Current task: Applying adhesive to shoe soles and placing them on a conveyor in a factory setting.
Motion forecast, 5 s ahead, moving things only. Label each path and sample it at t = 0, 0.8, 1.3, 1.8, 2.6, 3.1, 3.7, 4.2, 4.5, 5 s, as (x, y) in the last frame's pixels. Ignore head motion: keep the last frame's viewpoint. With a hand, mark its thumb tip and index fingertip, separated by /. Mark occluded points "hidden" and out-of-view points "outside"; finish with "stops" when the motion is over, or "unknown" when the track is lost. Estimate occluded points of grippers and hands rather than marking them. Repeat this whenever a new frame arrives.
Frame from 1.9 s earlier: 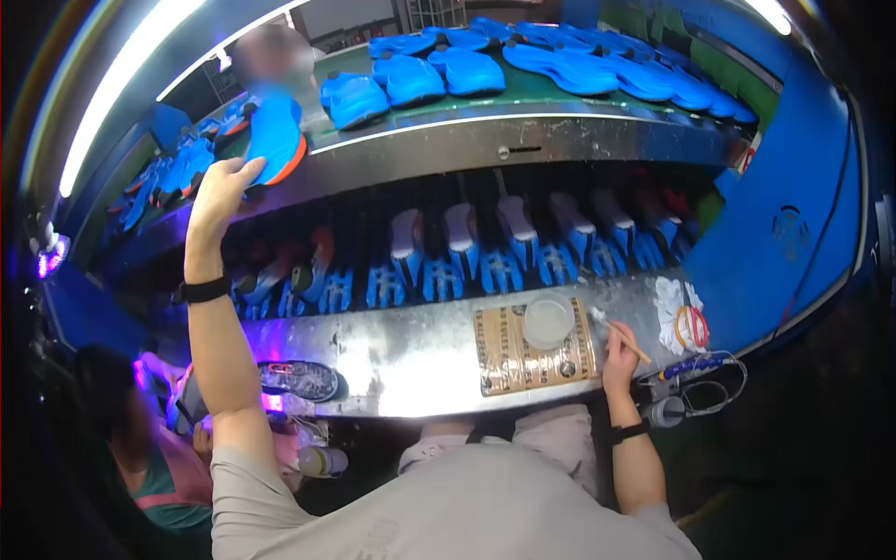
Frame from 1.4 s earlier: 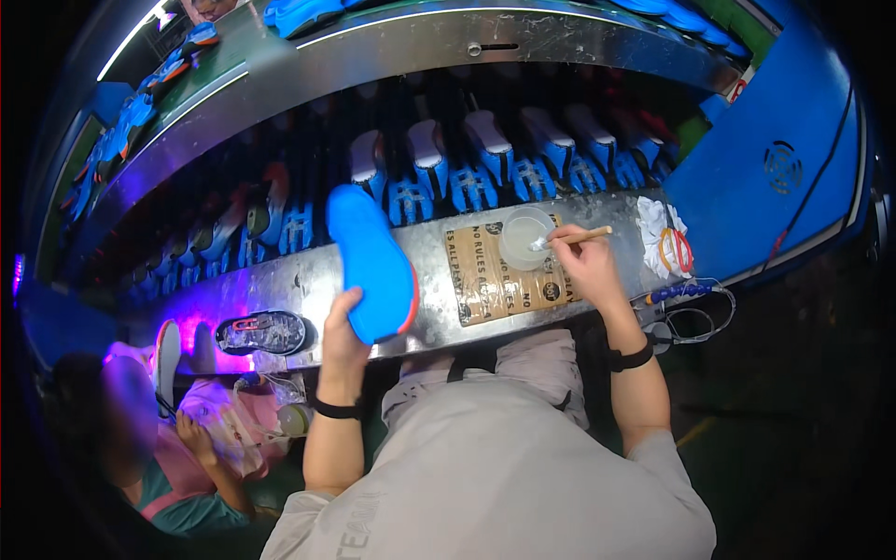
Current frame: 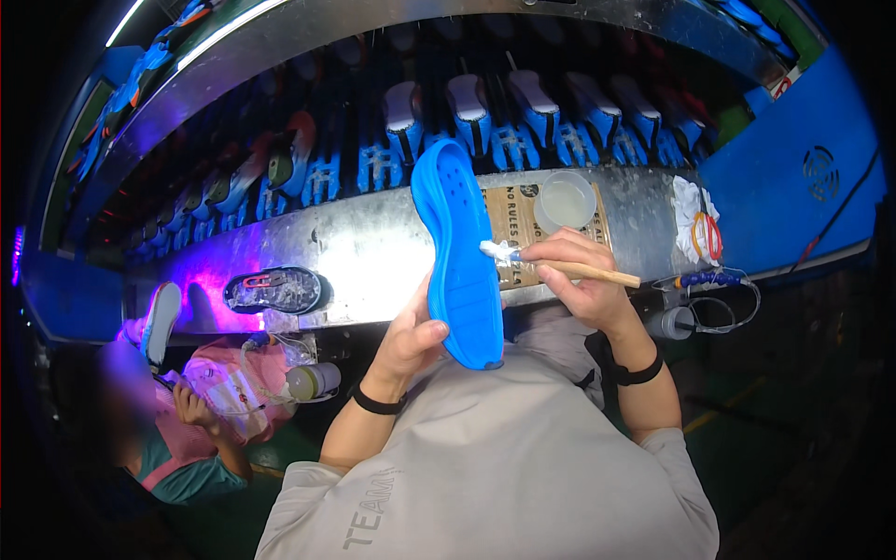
wooden-handled glue brush: (560, 265) (565, 301) (651, 240) (641, 247) (638, 242) (612, 209) (603, 228) (552, 258) (551, 279) (548, 307)
blue shoe sole with orange edge: (461, 255) (426, 235) (440, 236) outside hidden hidden hidden hidden hidden hidden
blue shoe sole with orange edge: hidden hidden (138, 72) (138, 72) (124, 93) (332, 257) (451, 298) (443, 301) (439, 295) (430, 279)
left hand: (445, 323)/(470, 262) (425, 322)/(433, 236) (375, 289)/(450, 234) outside (139, 123)/(139, 137) (242, 221)/(233, 219) (435, 321)/(449, 273) (422, 318)/(446, 278) (418, 312)/(443, 273) (416, 301)/(436, 253)
right hand: (542, 271)/(529, 258) (539, 320)/(528, 312) (646, 234)/(645, 220) (633, 239)/(631, 228) (633, 238)/(630, 227) (600, 208)/(594, 204) (584, 230)/(577, 218) (534, 262)/(523, 249) (531, 288)/(520, 278) (527, 321)/(517, 310)

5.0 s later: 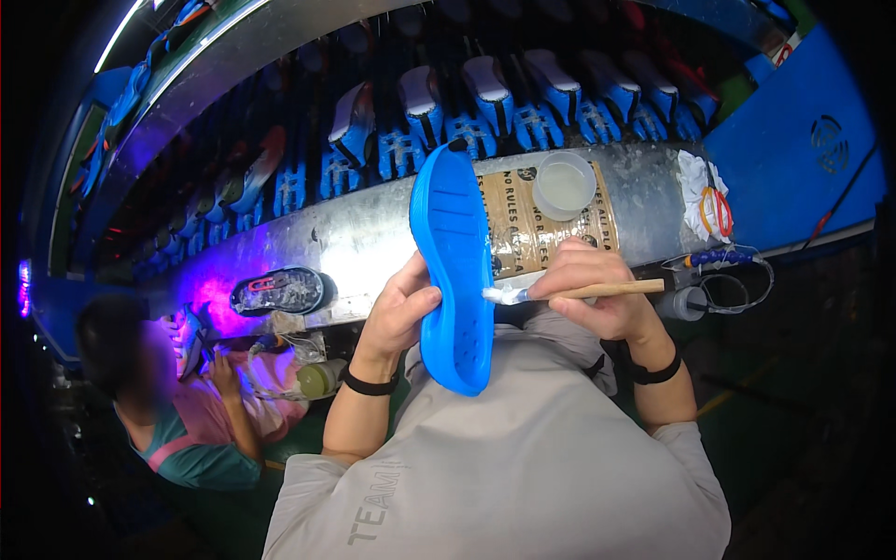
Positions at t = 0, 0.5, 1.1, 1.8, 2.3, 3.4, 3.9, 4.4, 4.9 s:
wooden-handled glue brush: (574, 291) (615, 264) (612, 262) (601, 248) (607, 245) (604, 188) (585, 219) (539, 243) (542, 287)
blue shoe sole with orange edge: (454, 267) (415, 250) outside outside outside hidden hidden hidden hidden
blue shoe sole with orange edge: hidden hidden hidden outside (158, 28) (415, 257) (420, 237) (431, 243) (415, 229)
left hand: (442, 291)/(457, 240) (392, 267)/(424, 226) (213, 2)/outside outside (179, 37)/(170, 29) (375, 279)/(436, 261) (420, 313)/(437, 247) (420, 327)/(445, 252) (409, 318)/(415, 233)
right hand: (554, 305)/(544, 295) (610, 275)/(590, 259) (602, 265)/(584, 251) (593, 250)/(583, 240) (597, 245)/(583, 233) (590, 191)/(589, 191) (564, 222)/(555, 207) (521, 250)/(508, 236) (519, 296)/(509, 288)

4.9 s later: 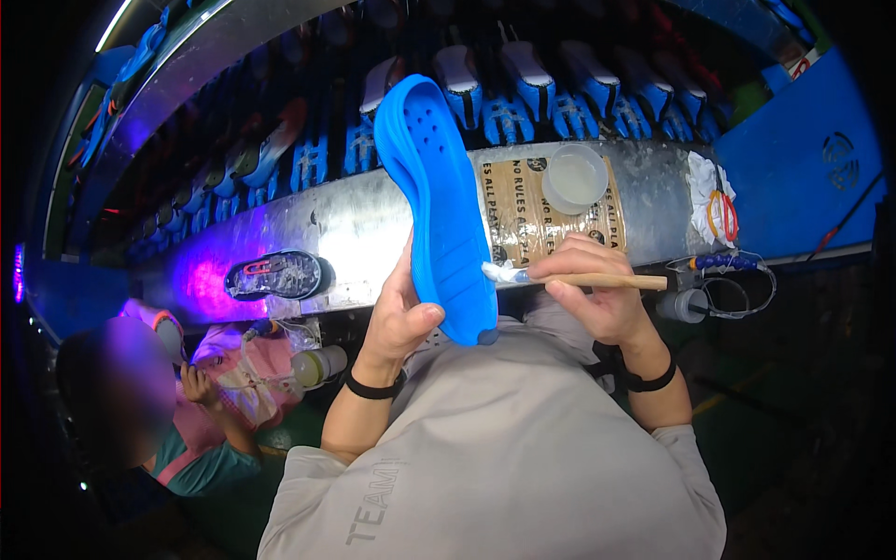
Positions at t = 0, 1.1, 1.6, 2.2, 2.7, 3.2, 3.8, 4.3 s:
wooden-handled glue brush: (574, 279) (644, 258) (627, 264) (657, 207) (628, 172) (630, 191) (546, 220) (546, 262)
blue shoe sole with orange edge: hidden hidden outside outside (279, 123) (414, 241) (437, 238) (429, 227)
right hand: (551, 287)/(541, 279) (631, 255)/(617, 244) (619, 264)/(607, 255) (640, 206)/(634, 194) (611, 176)/(608, 175) (605, 189)/(601, 179) (525, 226)/(514, 209) (526, 270)/(514, 259)

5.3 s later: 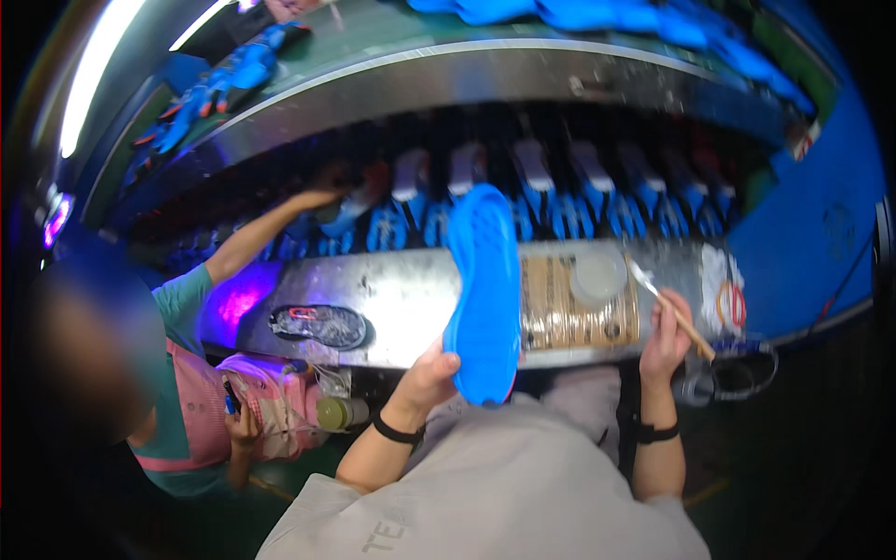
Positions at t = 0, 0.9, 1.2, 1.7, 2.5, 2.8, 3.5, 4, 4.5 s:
wooden-handled glue brush: (672, 311) (669, 317) (671, 315) (648, 282) (633, 301) (598, 313) (584, 345) (581, 369) (634, 343)
blue shoe sole with orange edge: hidden (249, 61) (238, 76) (313, 162) (487, 363) (492, 361) (484, 338) (478, 328) (398, 91)
left hand: (457, 359)/(495, 305) (233, 73)/(240, 82) (237, 94)/(242, 103) (201, 236)/(190, 216) (466, 380)/(493, 341) (473, 376)/(494, 332) (469, 364)/(484, 311) (464, 351)/(476, 297) (350, 94)/(391, 64)
right hand: (669, 310)/(664, 294) (666, 311)/(661, 301) (670, 310)/(664, 298) (633, 283)/(630, 278) (618, 300)/(611, 288) (582, 319)/(571, 305) (566, 352)/(555, 342) (563, 377)/(553, 367) (631, 348)/(617, 331)

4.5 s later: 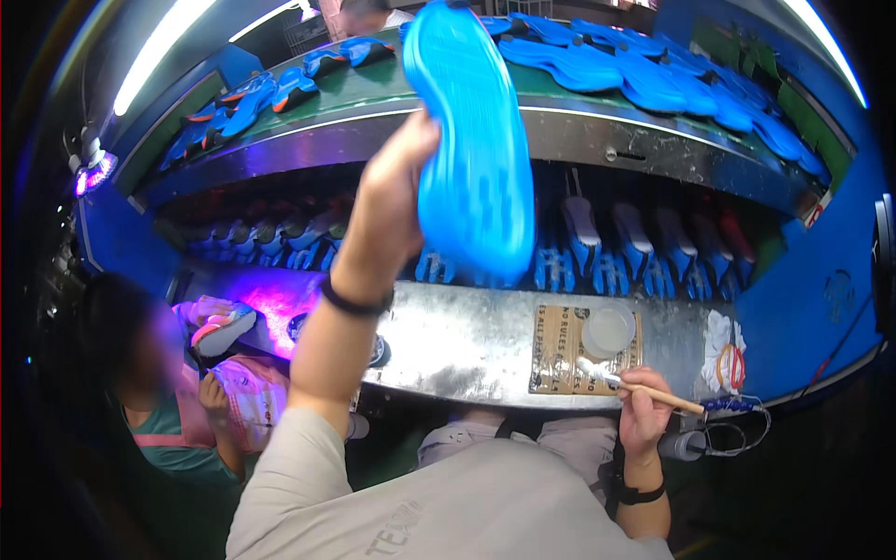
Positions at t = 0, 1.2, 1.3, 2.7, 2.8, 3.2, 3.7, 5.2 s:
wooden-handled glue brush: (641, 389) (652, 345) (651, 341) (569, 344) (567, 346) (562, 377) (565, 396) (661, 376)
blue shoe sole with orange edge: (470, 140) (469, 66) (469, 66) hidden hidden hidden hidden hidden
blue shoe sole with orange edge: (291, 88) (361, 86) (357, 88) (486, 348) (485, 348) (478, 333) (475, 322) hidden
left hand: (441, 138)/(472, 116) (328, 83)/(323, 94) (321, 87)/(312, 100) (468, 411)/(491, 365) (466, 411)/(490, 366) (461, 402)/(487, 353) (464, 397)/(474, 329) (298, 81)/(304, 92)
right hand: (638, 393)/(627, 377) (638, 343)/(634, 338) (638, 339)/(634, 336) (552, 348)/(545, 337) (550, 348)/(544, 336) (545, 380)/(537, 373) (546, 399)/(536, 393) (658, 373)/(655, 362)

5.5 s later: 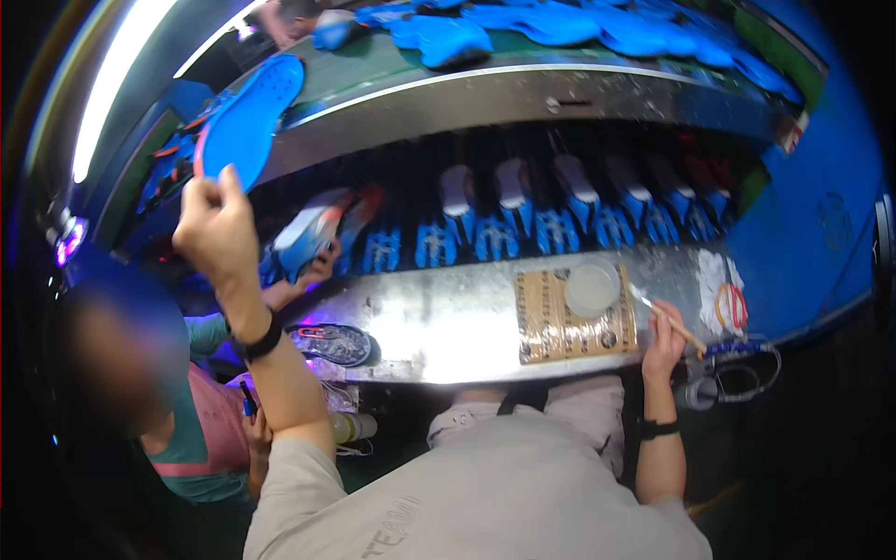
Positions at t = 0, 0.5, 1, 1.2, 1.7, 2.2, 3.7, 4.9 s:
wooden-handled glue brush: (669, 319) (628, 291) (603, 320) (574, 323) (562, 340) (561, 365) (611, 350) (608, 287)
blue shoe sole with orange edge: (249, 126) (447, 374) (476, 368) (481, 373) (477, 362) (471, 348) (377, 63) hidden
blue shoe sole with orange edge: hidden hidden hidden hidden hidden hidden (279, 65) (390, 274)
left hand: (230, 172)/(221, 197) (400, 308)/(410, 294) (459, 381)/(478, 347) (459, 380)/(485, 350) (456, 366)/(477, 335) (452, 353)/(469, 318) (300, 77)/(298, 70) (385, 309)/(402, 286)
right hand: (664, 314)/(658, 303) (614, 293)/(612, 290) (589, 323)/(581, 310) (558, 329)/(548, 317) (545, 347)/(537, 341) (542, 373)/(533, 365) (601, 356)/(592, 348) (595, 290)/(595, 291)

